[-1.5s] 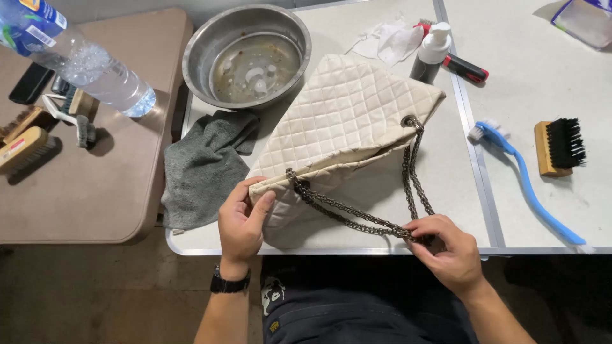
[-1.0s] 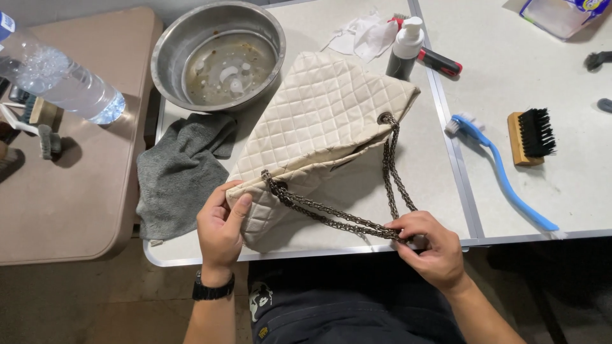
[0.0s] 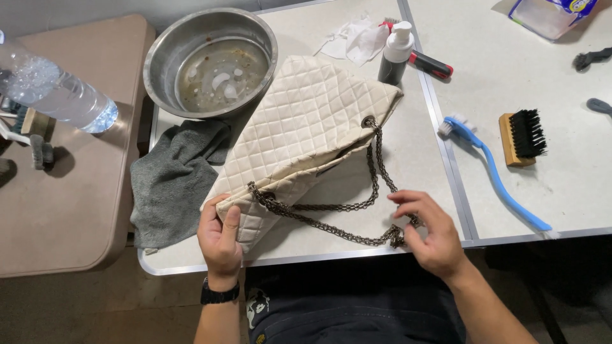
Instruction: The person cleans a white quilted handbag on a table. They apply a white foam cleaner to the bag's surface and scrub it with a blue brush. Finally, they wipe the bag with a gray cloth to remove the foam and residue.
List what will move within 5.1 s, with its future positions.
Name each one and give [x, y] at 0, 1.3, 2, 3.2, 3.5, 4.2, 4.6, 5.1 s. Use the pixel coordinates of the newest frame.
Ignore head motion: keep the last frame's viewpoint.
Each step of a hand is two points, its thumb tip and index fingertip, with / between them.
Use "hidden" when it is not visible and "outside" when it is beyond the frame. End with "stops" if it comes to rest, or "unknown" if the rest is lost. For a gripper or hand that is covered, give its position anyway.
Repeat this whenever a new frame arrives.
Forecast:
white quilted handbag: [301, 134] [301, 137] [306, 136] [301, 139] [301, 140] [300, 145] [304, 152] [301, 159]
blue long-handled brush: [491, 164] [491, 164] [491, 164] [488, 154] [463, 153] [415, 169] [446, 158] [469, 153]
left hand: [231, 206]/[230, 196] [238, 216]/[236, 206] [247, 222]/[245, 211] [245, 224]/[244, 213] [247, 224]/[245, 213] [265, 231]/[261, 216] [303, 262]/[294, 255] [367, 248]/[379, 238]
right hand: [407, 224]/[394, 218] [394, 189]/[396, 188] [416, 193]/[422, 184] [502, 198]/[501, 195] [479, 198]/[474, 192] [405, 211]/[431, 210] [437, 198]/[458, 188] [449, 192]/[474, 185]

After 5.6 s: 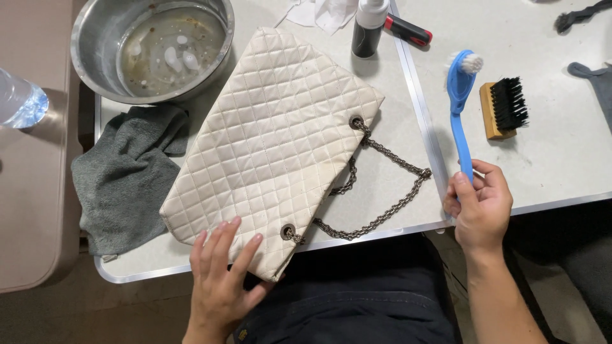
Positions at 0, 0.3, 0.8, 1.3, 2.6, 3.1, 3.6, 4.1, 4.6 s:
white quilted handbag: [273, 151] [270, 147] [252, 150] [284, 151] [342, 161] [339, 169] [331, 195] [340, 192] [337, 186]
blue long-handled brush: [459, 131] [468, 130] [475, 130] [482, 108] [479, 129] [461, 132] [449, 135] [449, 136] [447, 121]
left hand: [274, 273]/[258, 238] [241, 242]/[263, 221] [158, 228]/[130, 224] [169, 247]/[102, 239] [315, 214]/[282, 202] [242, 154]/[244, 143] [232, 42]/[254, 45] [242, 187]/[242, 169] [321, 276]/[298, 230]
right hand: [460, 173]/[465, 167] [465, 175]/[470, 167] [466, 178]/[473, 168] [453, 172]/[473, 154] [445, 173]/[474, 178] [443, 178]/[465, 178] [439, 183]/[456, 179] [442, 179]/[464, 176] [457, 160]/[464, 154]

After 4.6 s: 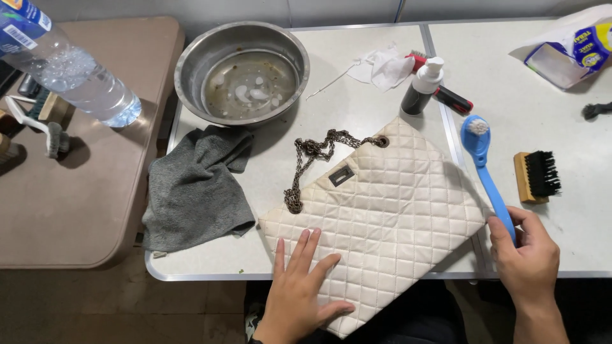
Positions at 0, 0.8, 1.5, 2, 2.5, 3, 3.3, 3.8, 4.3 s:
white quilted handbag: [378, 225] [383, 229] [345, 211] [360, 207] [362, 206] [366, 204] [369, 203] [365, 198] [363, 204]
blue long-handled brush: [489, 182] [461, 203] [450, 165] [440, 188] [428, 183] [498, 187] [444, 161] stops
foam cleaner pump bottle: [422, 87] [422, 87] [422, 87] [422, 87] [422, 87] [422, 87] [422, 87] [436, 68] [402, 164]
left hand: [357, 307]/[339, 259] [302, 222]/[279, 199] [271, 229]/[257, 252] [291, 229]/[276, 219] [292, 236]/[279, 209] [301, 241]/[285, 213] [311, 246]/[294, 214] [398, 291]/[409, 273] [393, 314]/[406, 280]
right hand: [493, 218]/[499, 213] [459, 228]/[470, 220] [450, 194]/[446, 183] [463, 219]/[450, 206] [460, 215]/[452, 200] [502, 226]/[510, 211] [460, 155]/[487, 123] [419, 79]/[441, 57] [392, 176]/[389, 143]

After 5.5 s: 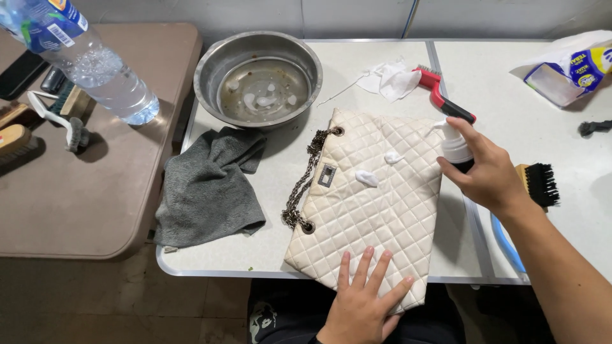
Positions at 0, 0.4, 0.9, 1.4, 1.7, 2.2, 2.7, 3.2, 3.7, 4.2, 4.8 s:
blue long-handled brush: [499, 229] [499, 229] [499, 229] [499, 229] [499, 215] [499, 192] [463, 180] [462, 182] [431, 184] [421, 189] [444, 166]
foam cleaner pump bottle: [456, 149] [465, 189] [474, 231] [449, 90] [441, 86] [442, 99] stops
left hand: [398, 316]/[413, 280] [397, 317]/[413, 279] [396, 315]/[412, 278] [395, 318]/[412, 280] [393, 318]/[414, 277] [392, 321]/[378, 264] [411, 316]/[408, 269] [412, 315]/[409, 270] [411, 316]/[409, 268] [410, 316]/[409, 269] [397, 289]/[400, 253]
right hand: [444, 163]/[451, 122] [452, 205]/[456, 161] [455, 246]/[485, 188] [430, 100]/[497, 37] [424, 105]/[471, 52] [494, 217]/[501, 216] [484, 191]/[470, 185] [486, 188]/[473, 181] [453, 189]/[439, 184] [443, 195]/[432, 189] [468, 170]/[456, 166]

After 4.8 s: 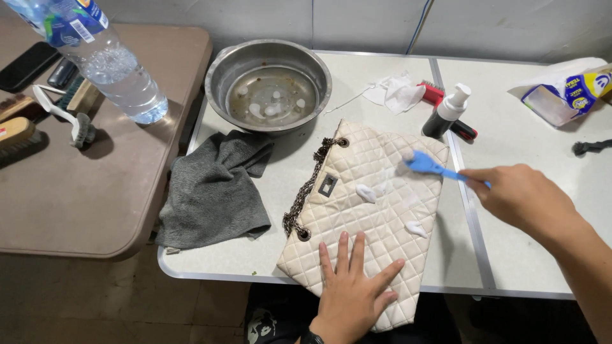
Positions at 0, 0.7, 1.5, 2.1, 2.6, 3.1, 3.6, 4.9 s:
blue long-handled brush: [450, 174] [408, 206] [469, 212] [453, 249] [452, 211] [440, 172] [443, 193] [440, 193]
left hand: [399, 295]/[403, 259] [399, 293]/[405, 259] [395, 293]/[401, 262] [394, 294]/[395, 270] stops
right hand: [471, 179]/[459, 176] [432, 214]/[421, 208] [502, 233]/[485, 216] [483, 260]/[462, 249] [476, 229]/[460, 218] [472, 209]/[458, 182] [492, 223]/[465, 203] [495, 209]/[460, 193]

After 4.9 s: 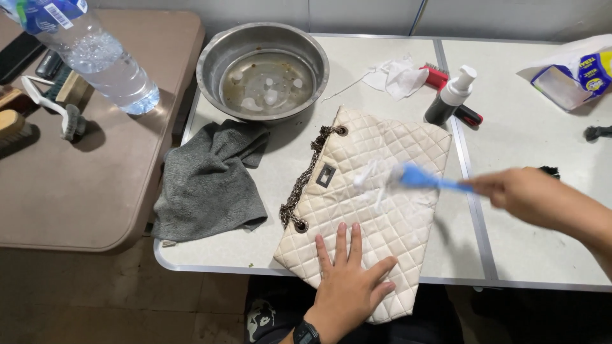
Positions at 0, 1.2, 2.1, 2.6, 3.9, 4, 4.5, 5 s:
blue long-handled brush: [442, 183] [399, 199] [363, 97] [290, 89] [438, 231] [465, 183] [439, 230] [427, 239]
left hand: [395, 285]/[395, 262] [396, 284]/[396, 261] [394, 286]/[395, 264] [395, 282]/[400, 265] [391, 284]/[393, 260] [386, 284]/[389, 261] [358, 282]/[364, 263] [359, 283]/[365, 263]
right hand: [500, 198]/[463, 182] [428, 206]/[409, 199] [389, 115]/[381, 101] [310, 91]/[302, 97] [473, 238]/[457, 229] [498, 196]/[481, 187] [472, 246]/[453, 230] [459, 258]/[438, 241]

